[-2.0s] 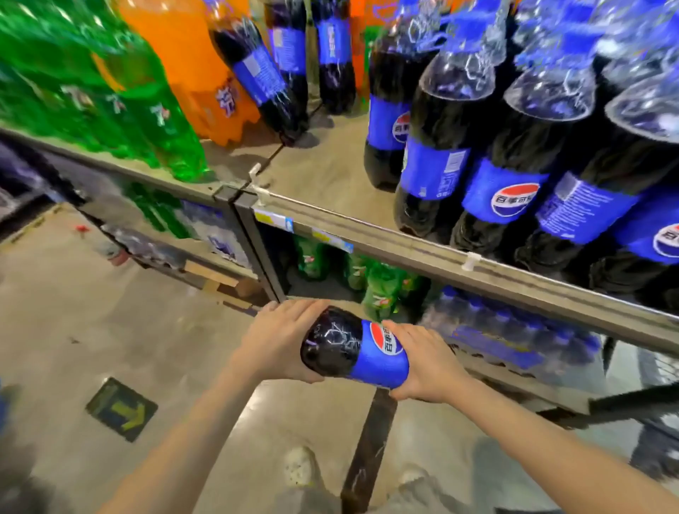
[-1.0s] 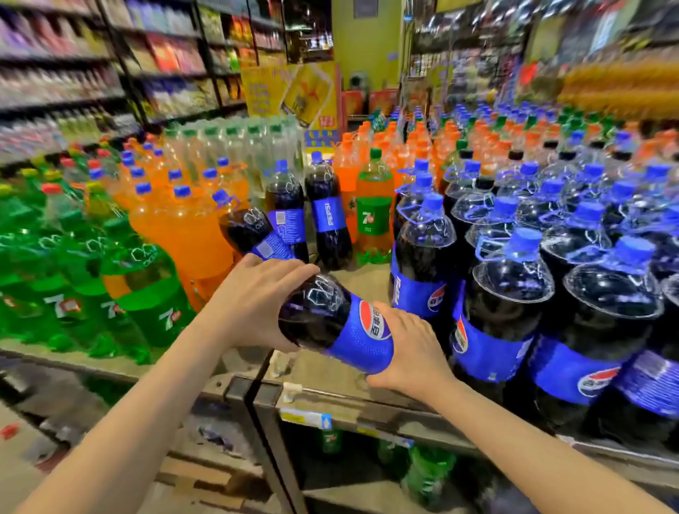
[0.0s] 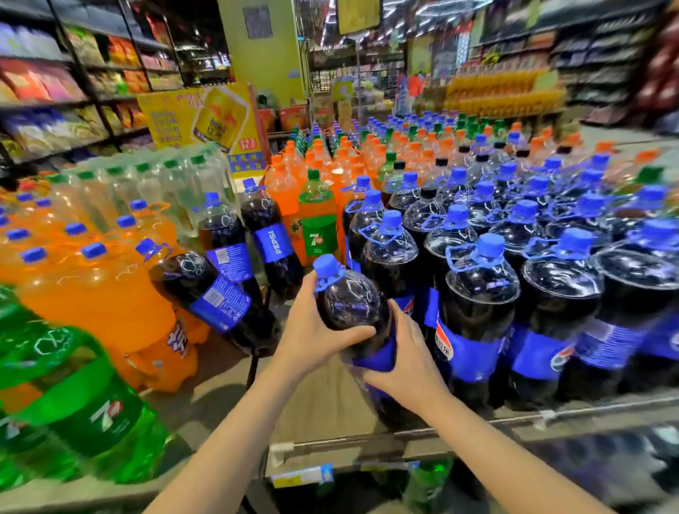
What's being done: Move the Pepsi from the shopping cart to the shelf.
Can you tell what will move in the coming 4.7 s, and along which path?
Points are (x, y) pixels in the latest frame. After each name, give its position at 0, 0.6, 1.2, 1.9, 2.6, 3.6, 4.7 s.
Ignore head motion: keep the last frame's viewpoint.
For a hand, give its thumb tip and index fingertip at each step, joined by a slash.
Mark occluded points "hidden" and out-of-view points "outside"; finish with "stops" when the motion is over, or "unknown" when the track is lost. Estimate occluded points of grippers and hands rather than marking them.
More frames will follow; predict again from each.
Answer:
large Pepsi bottle: (363, 331) (409, 341) (403, 333) (395, 337) (395, 337) hidden hidden
left hand: (374, 332)/(339, 275) (441, 377)/(378, 292) (427, 372)/(381, 296) (473, 513)/(451, 460) outside outside outside
right hand: (352, 369)/(383, 299) (462, 341)/(494, 273) (459, 340)/(496, 280) outside/(563, 505) outside outside outside

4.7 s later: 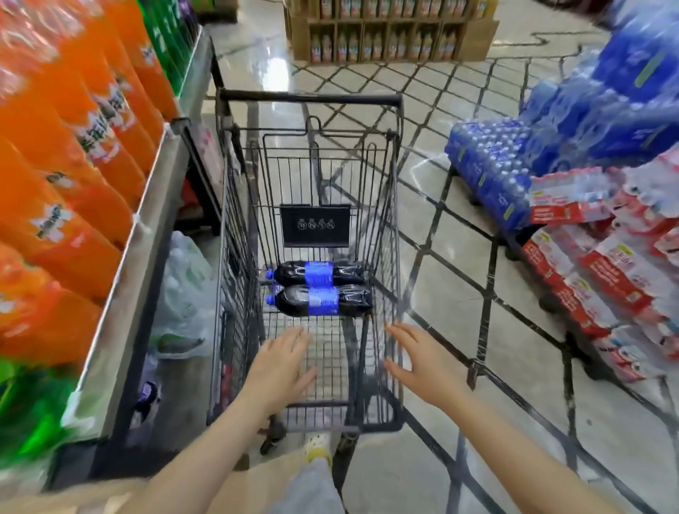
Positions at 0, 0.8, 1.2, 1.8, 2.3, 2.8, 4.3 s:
large Pepsi bottle: (321, 301) (322, 298) (317, 314) (318, 318) (311, 305) (312, 395) outside
left hand: (319, 365)/(310, 336) (301, 312)/(292, 287) (303, 332)/(291, 305) (298, 328)/(290, 300) (280, 319)/(277, 278) (261, 463)/(242, 376) outside
right hand: (385, 360)/(386, 324) (345, 303)/(348, 280) (340, 314)/(334, 286) (337, 329)/(331, 298) (331, 329)/(329, 287) (347, 431)/(330, 354) outside

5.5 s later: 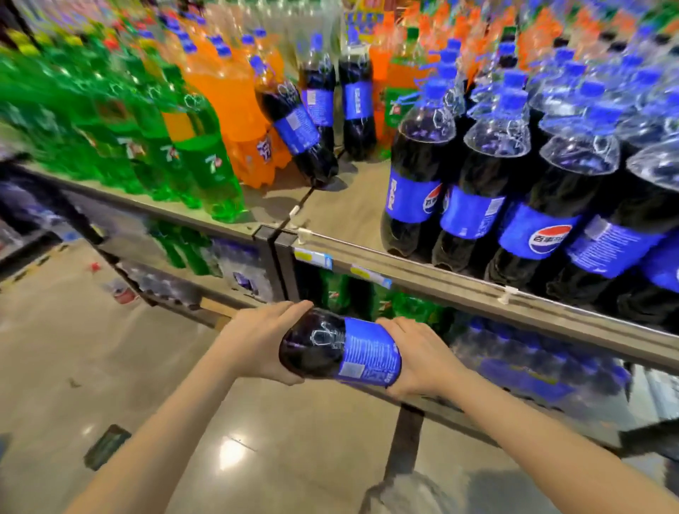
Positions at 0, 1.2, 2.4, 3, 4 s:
large Pepsi bottle: (355, 350) (301, 167) (350, 143) (371, 146) (375, 142)
left hand: (300, 383)/(306, 307) (260, 168)/(276, 127) (361, 146)/(363, 80) (369, 188)/(353, 120) (374, 179)/(359, 114)
right hand: (380, 388)/(375, 324) (309, 202)/(323, 159) (383, 120)/(398, 85) (396, 143)/(430, 98) (397, 140)/(432, 99)

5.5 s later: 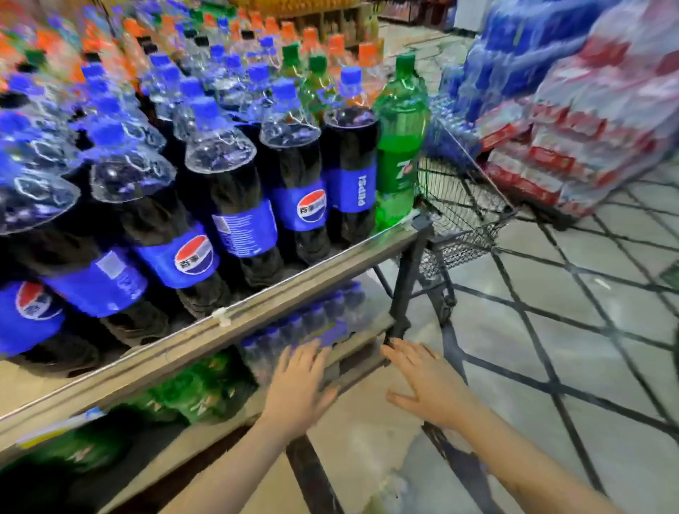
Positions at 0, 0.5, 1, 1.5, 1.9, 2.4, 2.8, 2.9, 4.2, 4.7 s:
large Pepsi bottle: hidden (394, 200) (394, 200) (394, 200) (394, 200) (394, 200) (390, 202) (389, 206) (429, 188) (484, 194)
left hand: (337, 388)/(323, 363) (430, 309)/(410, 295) (520, 257)/(491, 254) (494, 211)/(474, 202) (454, 159)/(438, 149) (406, 174)/(390, 171) (387, 214)/(369, 200) (386, 217)/(368, 203) (440, 193)/(413, 182) (495, 205)/(462, 184)
right hand: (385, 390)/(381, 344) (474, 311)/(464, 278) (547, 255)/(527, 230) (524, 200)/(509, 182) (485, 161)/(473, 145) (427, 164)/(412, 154) (405, 198)/(390, 192) (405, 203)/(387, 195) (447, 192)/(417, 179) (504, 201)/(469, 183)

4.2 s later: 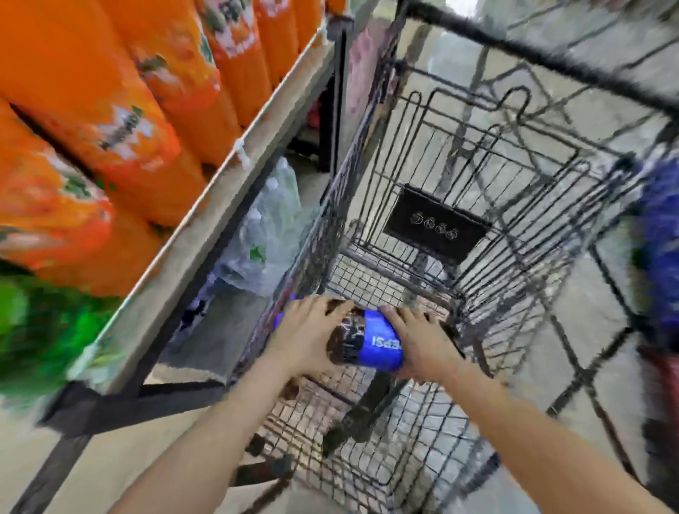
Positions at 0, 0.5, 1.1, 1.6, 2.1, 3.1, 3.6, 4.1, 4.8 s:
large Pepsi bottle: (371, 338) (326, 490) outside outside outside outside outside outside outside
left hand: (349, 369)/(350, 304) outside/(299, 434) outside outside outside outside outside outside outside
right hand: (390, 373)/(382, 303) outside/(348, 436) outside outside outside outside outside outside outside

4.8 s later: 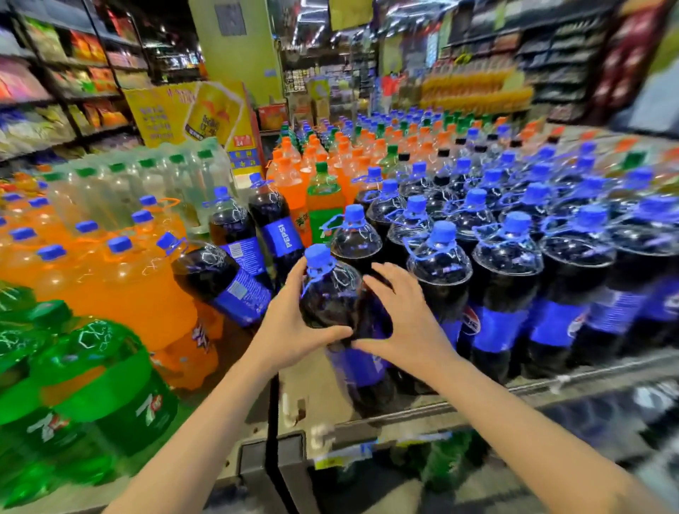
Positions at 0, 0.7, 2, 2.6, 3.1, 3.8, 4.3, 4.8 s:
large Pepsi bottle: (345, 329) (374, 327) hidden hidden hidden hidden hidden hidden
left hand: (350, 330)/(311, 259) (399, 360)/(333, 286) (224, 182)/(220, 166) (220, 181)/(211, 162) (243, 187)/(230, 166) (284, 219)/(271, 181) (286, 212)/(271, 176) (208, 198)/(208, 190)
right hand: (351, 341)/(365, 277) (415, 300)/(428, 229) (285, 182)/(275, 151) (250, 188)/(247, 164) (256, 185)/(258, 179) (270, 182)/(270, 177) (273, 178)/(269, 170) (235, 183)/(229, 167)

